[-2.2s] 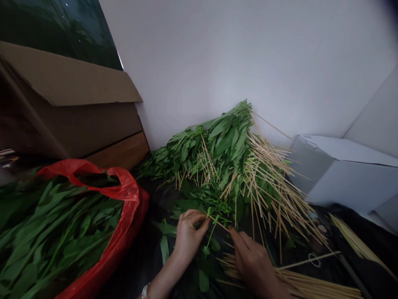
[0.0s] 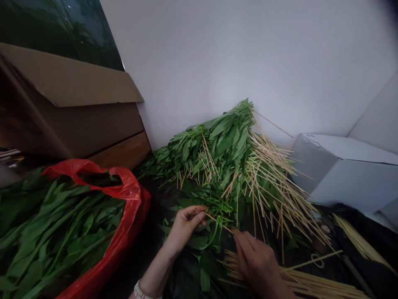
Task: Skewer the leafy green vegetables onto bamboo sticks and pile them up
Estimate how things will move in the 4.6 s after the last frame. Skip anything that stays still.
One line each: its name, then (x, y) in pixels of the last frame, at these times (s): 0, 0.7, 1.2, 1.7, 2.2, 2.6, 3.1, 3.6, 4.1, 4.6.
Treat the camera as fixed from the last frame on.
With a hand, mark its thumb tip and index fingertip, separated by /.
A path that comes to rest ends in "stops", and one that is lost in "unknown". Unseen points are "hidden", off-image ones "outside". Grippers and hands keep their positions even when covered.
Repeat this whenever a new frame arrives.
leafy green sprig: (193, 223) (193, 223) (193, 224) (193, 227) (193, 229) (200, 236) hidden hidden hidden hidden
leafy green sprig: hidden hidden hidden hidden hidden hidden (169, 243) (177, 226) (215, 226) (214, 222)
left hand: (207, 213)/(208, 209) (206, 213)/(206, 210) (206, 213)/(207, 211) (207, 219)/(206, 217) (207, 221)/(203, 218) (214, 227)/(214, 222) (164, 224)/(173, 219) (174, 208)/(176, 206) (199, 207)/(200, 204) (194, 206)/(195, 208)

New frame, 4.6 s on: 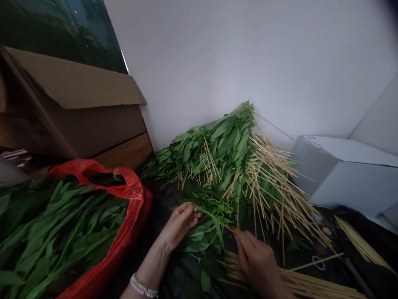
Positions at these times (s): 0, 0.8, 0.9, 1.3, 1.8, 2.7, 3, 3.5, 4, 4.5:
bamboo skewer with greens: (224, 225) (223, 225) (222, 226) (221, 226) (221, 227) (221, 231) (217, 233) (215, 243) (218, 239) (223, 223)
leafy green sprig: (215, 223) (203, 231) (197, 231) (200, 234) (199, 238) (201, 239) (198, 248) (197, 254) (198, 252) (202, 239)
leafy green sprig: hidden hidden hidden hidden hidden hidden hidden (201, 217) (201, 215) (191, 215)
left hand: (195, 206)/(196, 208) (198, 208)/(200, 203) (200, 210)/(201, 204) (204, 214)/(204, 209) (208, 217)/(203, 203) (212, 224)/(210, 223) (200, 211)/(206, 212) (226, 220)/(231, 217) (222, 216)/(223, 215) (212, 213)/(211, 209)
right hand: (241, 241)/(232, 231) (240, 241)/(232, 231) (240, 241)/(231, 232) (239, 242)/(231, 232) (239, 243)/(231, 233) (239, 246)/(228, 235) (236, 247)/(228, 243) (235, 256)/(228, 247) (237, 252)/(228, 243) (242, 241)/(233, 231)

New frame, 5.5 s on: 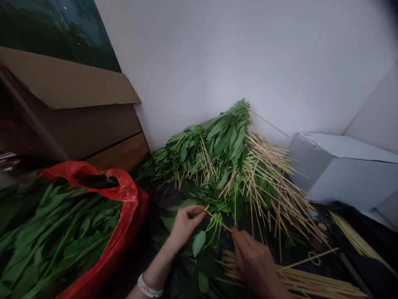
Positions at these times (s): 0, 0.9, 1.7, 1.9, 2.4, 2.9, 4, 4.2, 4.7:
bamboo skewer with greens: (220, 223) (221, 223) (221, 224) (220, 224) (221, 226) (221, 228) (217, 235) (218, 234) (218, 228)
leafy green sprig: (188, 216) (188, 216) (188, 219) (188, 218) (189, 221) (192, 225) hidden hidden hidden
leafy green sprig: hidden hidden hidden hidden hidden hidden (201, 208) (201, 207) (190, 210)
left hand: (209, 213)/(207, 211) (207, 213)/(206, 210) (209, 215)/(209, 213) (207, 214)/(206, 212) (210, 216)/(208, 218) (213, 222)/(211, 225) (221, 215)/(224, 210) (218, 213)/(222, 208) (203, 206)/(207, 202)
right hand: (238, 240)/(231, 230) (238, 240)/(231, 230) (239, 241)/(230, 231) (239, 241)/(229, 230) (239, 243)/(228, 232) (242, 247)/(229, 234) (234, 248)/(225, 239) (234, 248)/(225, 238) (234, 242)/(228, 236)

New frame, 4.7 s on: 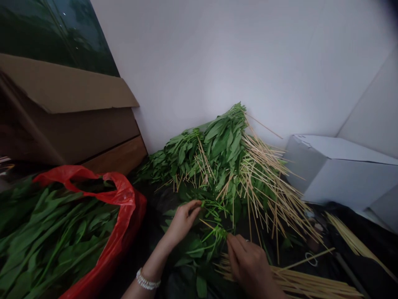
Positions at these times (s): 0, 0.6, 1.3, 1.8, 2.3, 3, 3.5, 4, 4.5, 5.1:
bamboo skewer with greens: (216, 231) (220, 226) (215, 239) (221, 226) (221, 225) (222, 225) (222, 225) (222, 225) (221, 229) (212, 240)
leafy green sprig: hidden hidden (196, 224) (195, 219) (197, 223) (197, 224) (196, 224) (198, 223) (200, 234) hidden
left hand: (201, 208)/(205, 205) (203, 212)/(208, 209) (217, 231)/(222, 232) (208, 215)/(206, 208) (203, 208)/(204, 205) (207, 213)/(207, 208) (208, 213)/(207, 208) (209, 214)/(210, 207) (212, 221)/(211, 222) (213, 220)/(217, 215)
right hand: (232, 244)/(226, 239) (235, 239)/(229, 234) (230, 250)/(223, 241) (235, 240)/(229, 233) (236, 240)/(229, 233) (236, 240)/(229, 232) (235, 239)/(230, 232) (235, 240)/(229, 233) (235, 244)/(227, 237) (228, 252)/(221, 243)

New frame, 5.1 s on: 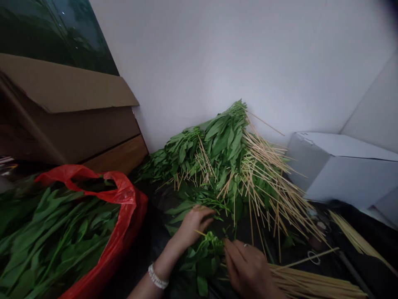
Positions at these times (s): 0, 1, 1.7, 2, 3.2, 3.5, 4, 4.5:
bamboo skewer with greens: (213, 238) (221, 223) stops
left hand: (213, 219)/(218, 214) (205, 211)/(205, 206) (207, 212)/(207, 207) (206, 212)/(207, 207) (204, 212)/(205, 211) (207, 215)/(208, 219) (211, 217)/(211, 223) (214, 225)/(212, 223)
right hand: (229, 251)/(221, 242) (236, 239)/(229, 232) (236, 239)/(229, 233) (236, 239)/(229, 233) (235, 241)/(227, 235) (235, 241)/(227, 237) (236, 242)/(227, 237) (236, 242)/(227, 231)

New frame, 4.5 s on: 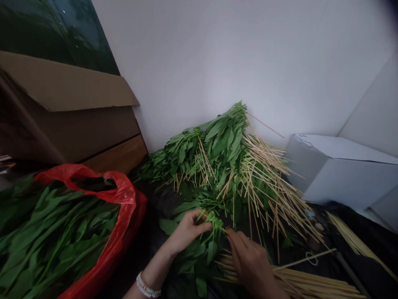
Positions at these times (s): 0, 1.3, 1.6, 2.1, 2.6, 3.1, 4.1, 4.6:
bamboo skewer with greens: (219, 226) (208, 212) (216, 180) (220, 130) (195, 126) (198, 143) (201, 148) (201, 148)
leafy green sprig: hidden hidden (186, 204) (183, 197) (189, 205) (190, 208) (173, 215) (197, 219)
leafy green sprig: hidden hidden hidden hidden hidden hidden (199, 215) (199, 241)
left hand: (214, 225)/(212, 224) (187, 202)/(189, 203) (194, 217)/(193, 195) (192, 206)/(192, 199) (195, 208)/(196, 210) (194, 208)/(197, 207) (194, 210)/(194, 197) (200, 209)/(204, 206)
right hand: (236, 242)/(227, 232) (254, 238)/(240, 228) (255, 206)/(247, 198) (243, 154)/(238, 151) (197, 144)/(200, 139) (193, 161)/(197, 156) (212, 217)/(202, 215) (221, 221)/(218, 221)

